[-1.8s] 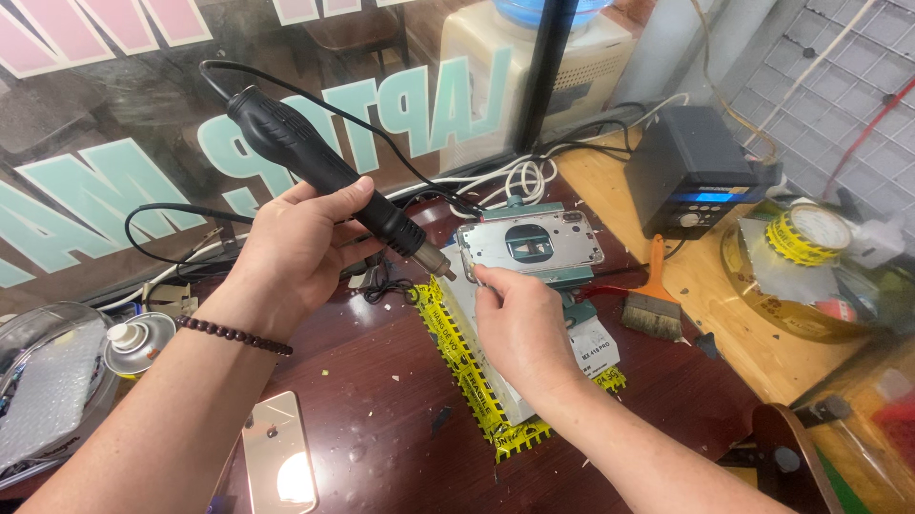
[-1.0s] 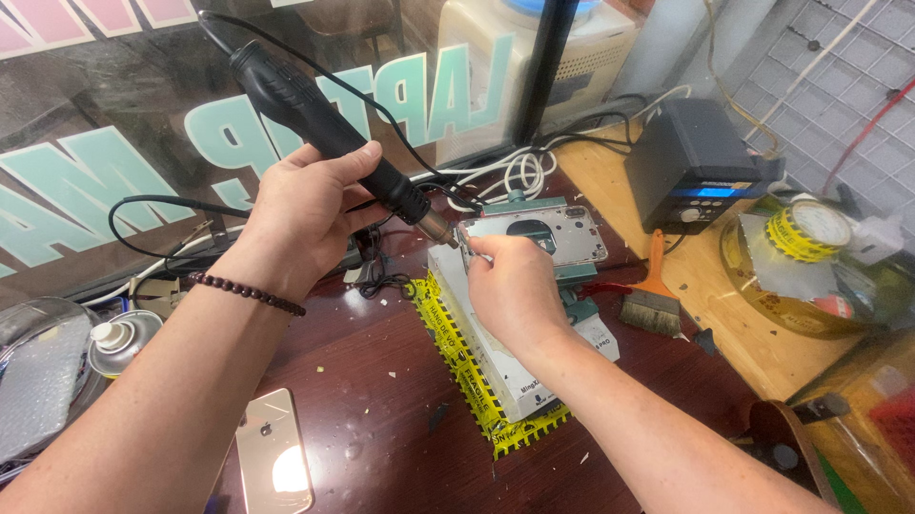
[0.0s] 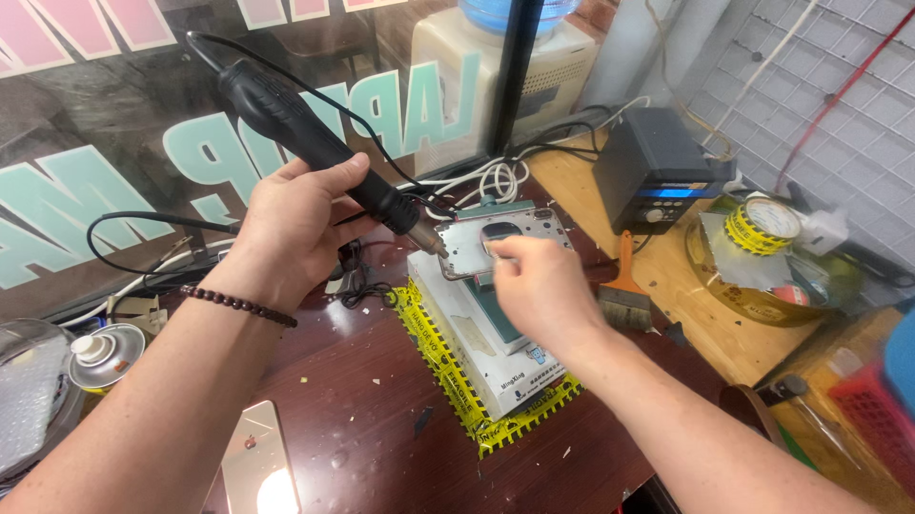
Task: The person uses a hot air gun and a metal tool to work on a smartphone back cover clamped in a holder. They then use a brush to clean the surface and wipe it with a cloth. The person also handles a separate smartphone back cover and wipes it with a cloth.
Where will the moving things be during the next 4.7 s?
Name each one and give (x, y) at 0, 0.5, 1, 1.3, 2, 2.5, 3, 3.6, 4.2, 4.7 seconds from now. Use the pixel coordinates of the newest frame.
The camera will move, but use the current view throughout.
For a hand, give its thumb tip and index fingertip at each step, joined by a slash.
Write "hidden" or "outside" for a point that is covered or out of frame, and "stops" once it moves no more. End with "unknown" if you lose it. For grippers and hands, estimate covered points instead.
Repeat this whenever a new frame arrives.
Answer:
black hot air gun: (326, 154) (395, 149) (447, 158) (457, 148) (438, 144) (446, 139) (446, 141) (434, 156) (460, 163) (460, 160)
thin metal scraper tool: (489, 250) (578, 263) (571, 260) (565, 256) (563, 240) (555, 230) (557, 235) (592, 243) (585, 246) (594, 247)
left hand: (360, 160)/(359, 162) (429, 154)/(425, 164) (475, 161)/(473, 166) (488, 160)/(483, 158) (469, 150)/(464, 152) (477, 145)/(472, 147) (476, 149)/(472, 150) (457, 159)/(453, 163) (491, 167)/(480, 165) (489, 164)/(480, 164)
right hand: (502, 259)/(493, 242) (583, 274)/(574, 256) (587, 274)/(572, 259) (577, 266)/(567, 257) (574, 256)/(564, 245) (566, 249)/(557, 237) (565, 241)/(554, 230) (611, 248)/(585, 237) (610, 244)/(589, 244) (607, 246)/(603, 239)

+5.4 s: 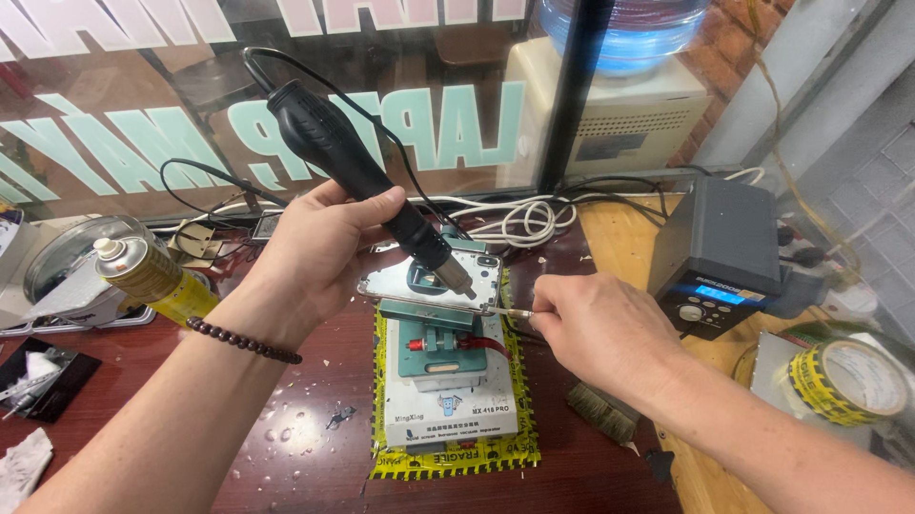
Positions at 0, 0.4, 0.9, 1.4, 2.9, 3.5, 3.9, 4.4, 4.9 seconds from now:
black hot air gun: (366, 183) (346, 188) (328, 189) (288, 182) (301, 173) (335, 158) (299, 156) (267, 155) (256, 151)
thin metal scraper tool: (520, 313) (507, 308) (490, 305) (461, 300) (507, 256) (500, 257) (453, 250) (435, 248) (428, 245)
left hand: (395, 194)/(396, 190) (376, 198)/(372, 199) (356, 200)/(361, 204) (321, 189)/(320, 187) (329, 179)/(327, 180) (362, 166)/(362, 170) (324, 166)/(325, 166) (294, 160)/(295, 162) (284, 154)/(285, 157)
right hand: (538, 320)/(544, 317) (525, 315)/(528, 306) (509, 306)/(519, 302) (477, 302)/(492, 301) (519, 258)/(509, 249) (515, 259)/(506, 254) (476, 253)/(468, 255) (456, 251)/(455, 251) (445, 243)/(439, 247)

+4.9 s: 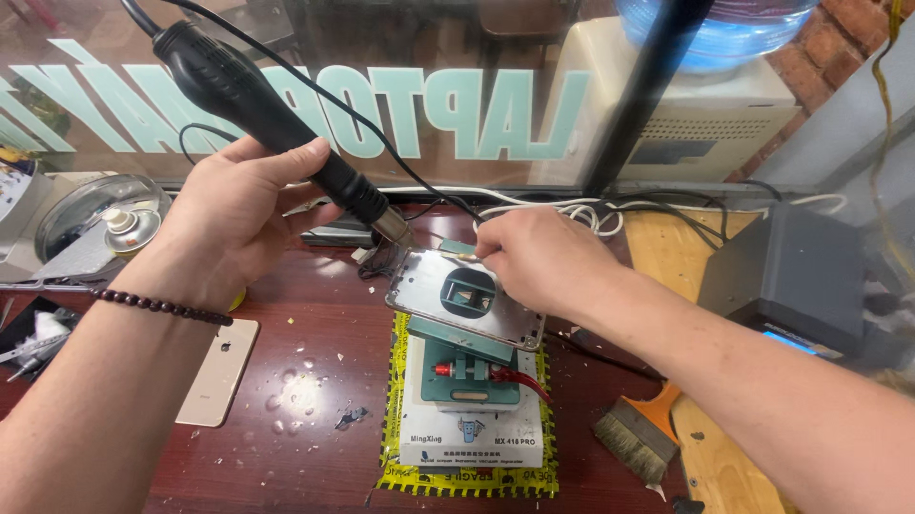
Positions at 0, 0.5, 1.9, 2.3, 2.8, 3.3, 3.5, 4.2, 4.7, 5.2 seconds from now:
black hot air gun: (286, 136) (288, 125) (413, 121) (398, 151) (407, 153) (435, 149) (436, 146) (449, 151) (448, 153) (436, 151)
thin metal scraper tool: (467, 257) (456, 255) (641, 276) (672, 222) (628, 247) (620, 235) (613, 220) (582, 197) (562, 202) (586, 213)
left hand: (318, 142)/(318, 145) (319, 137)/(320, 138) (441, 132)/(443, 133) (423, 150)/(416, 161) (430, 156)/(427, 164) (461, 158)/(459, 160) (467, 157)/(464, 160) (475, 160)/(470, 165) (472, 164)/(468, 165) (461, 157)/(459, 161)
right hand: (488, 258)/(480, 259) (471, 255)/(468, 253) (633, 261)/(616, 230) (642, 223)/(618, 226) (604, 246)/(596, 245) (589, 241)/(582, 242) (581, 231)/(575, 232) (556, 226)/(552, 227) (541, 227)/(533, 228) (568, 222)/(557, 229)

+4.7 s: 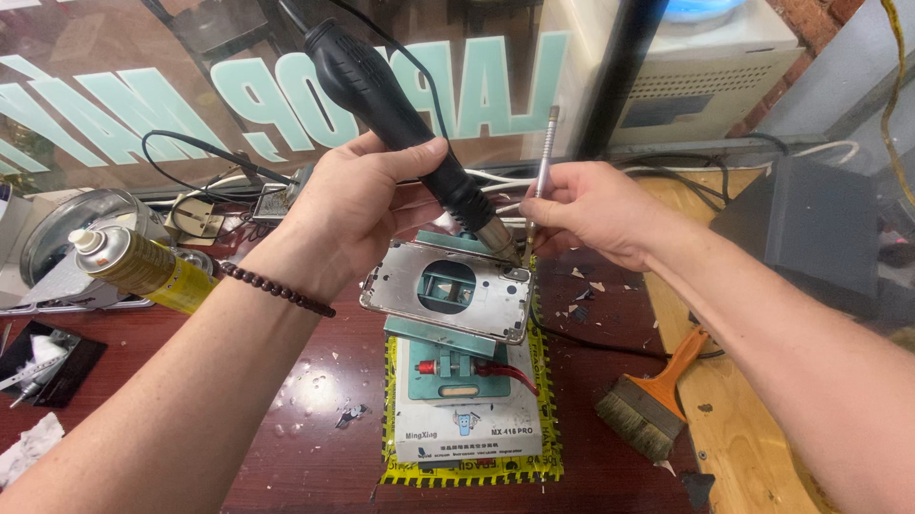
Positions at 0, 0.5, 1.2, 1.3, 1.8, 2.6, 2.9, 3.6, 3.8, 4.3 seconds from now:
black hot air gun: (409, 138) (397, 138) (394, 143) (395, 143) (395, 143) (382, 145) stops
thin metal scraper tool: (543, 178) (569, 188) (559, 178) (559, 179) (532, 173) (563, 178) (556, 180) (537, 171) (532, 174) (566, 177)
left hand: (436, 148)/(434, 150) (423, 141)/(425, 146) (420, 146)/(421, 150) (421, 146)/(421, 152) (423, 146)/(423, 152) (409, 146)/(409, 154) stops
right hand: (523, 207)/(515, 208) (551, 199)/(541, 207) (535, 201)/(532, 204) (537, 200)/(532, 204) (516, 200)/(513, 201) (544, 193)/(537, 204) (535, 198)/(530, 203) (519, 203)/(517, 203) (514, 202)/(511, 205) (546, 189)/(541, 202)

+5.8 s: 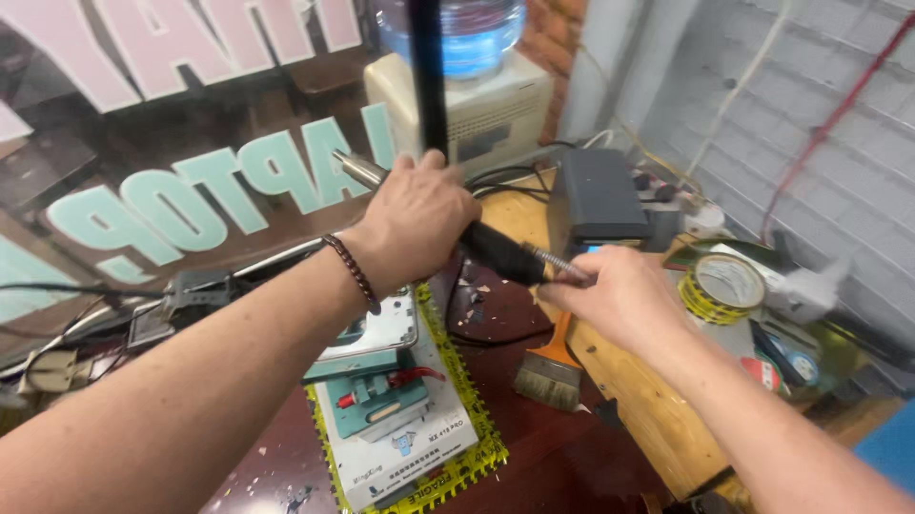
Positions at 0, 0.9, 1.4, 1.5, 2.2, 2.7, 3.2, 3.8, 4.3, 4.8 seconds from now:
black hot air gun: (460, 231) (674, 224) (655, 239) stops
thin metal scraper tool: (563, 266) (717, 266) (624, 306) (595, 304) (571, 281) (524, 275) (438, 266) (317, 296) (238, 293) (270, 282)
orange-handled paintbrush: (553, 357) (553, 357) (553, 357) (553, 357) (553, 357) (553, 357) (553, 357) (543, 303) (315, 288) (399, 200)
left hand: (443, 239)/(460, 230) (561, 319)/(575, 274) (548, 327)/(557, 293) (537, 328)/(546, 300) (506, 321)/(515, 294) (516, 272)/(511, 276) (454, 245)/(470, 259) (319, 251)/(337, 253) (257, 298)/(264, 288) (291, 295)/(282, 288)
right hand: (548, 293)/(565, 278) (662, 261)/(684, 261) (599, 290)/(587, 295) (581, 287)/(570, 287) (577, 275)/(562, 265) (487, 327)/(497, 311) (528, 284)/(529, 283) (533, 293)/(558, 295) (325, 247)/(354, 233) (403, 201)/(426, 193)

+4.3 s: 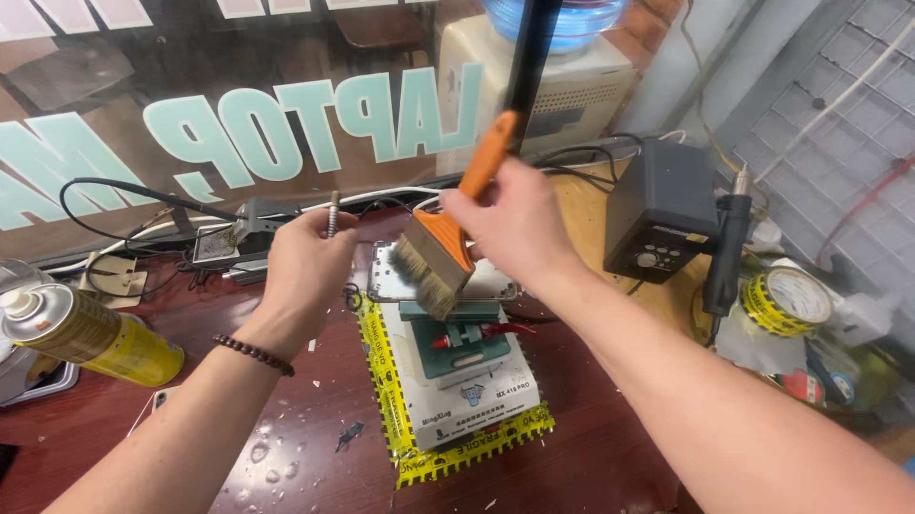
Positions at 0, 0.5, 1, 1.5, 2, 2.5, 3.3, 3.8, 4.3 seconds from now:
thin metal scraper tool: (332, 226) (365, 219) (405, 196) (470, 190) (412, 182) (402, 190) (465, 173) (561, 195) (549, 183)
orange-handled paintbrush: (455, 226) (517, 149) (542, 155) (584, 175) (448, 242) (420, 250) (311, 319) (265, 334) (270, 347)
left hand: (351, 233)/(354, 225) (386, 235)/(372, 228) (418, 204)/(414, 217) (477, 142)/(496, 153) (426, 138)/(433, 157) (424, 154)/(424, 174) (401, 243)/(399, 236) (302, 277)/(321, 214) (307, 301)/(325, 280)
right hand: (448, 190)/(471, 182) (520, 159)/(540, 155) (536, 172)/(539, 164) (547, 170)/(548, 141) (419, 243)/(405, 229) (387, 236)/(402, 243) (433, 187)/(431, 188) (540, 201)/(541, 203) (527, 193)/(526, 194)

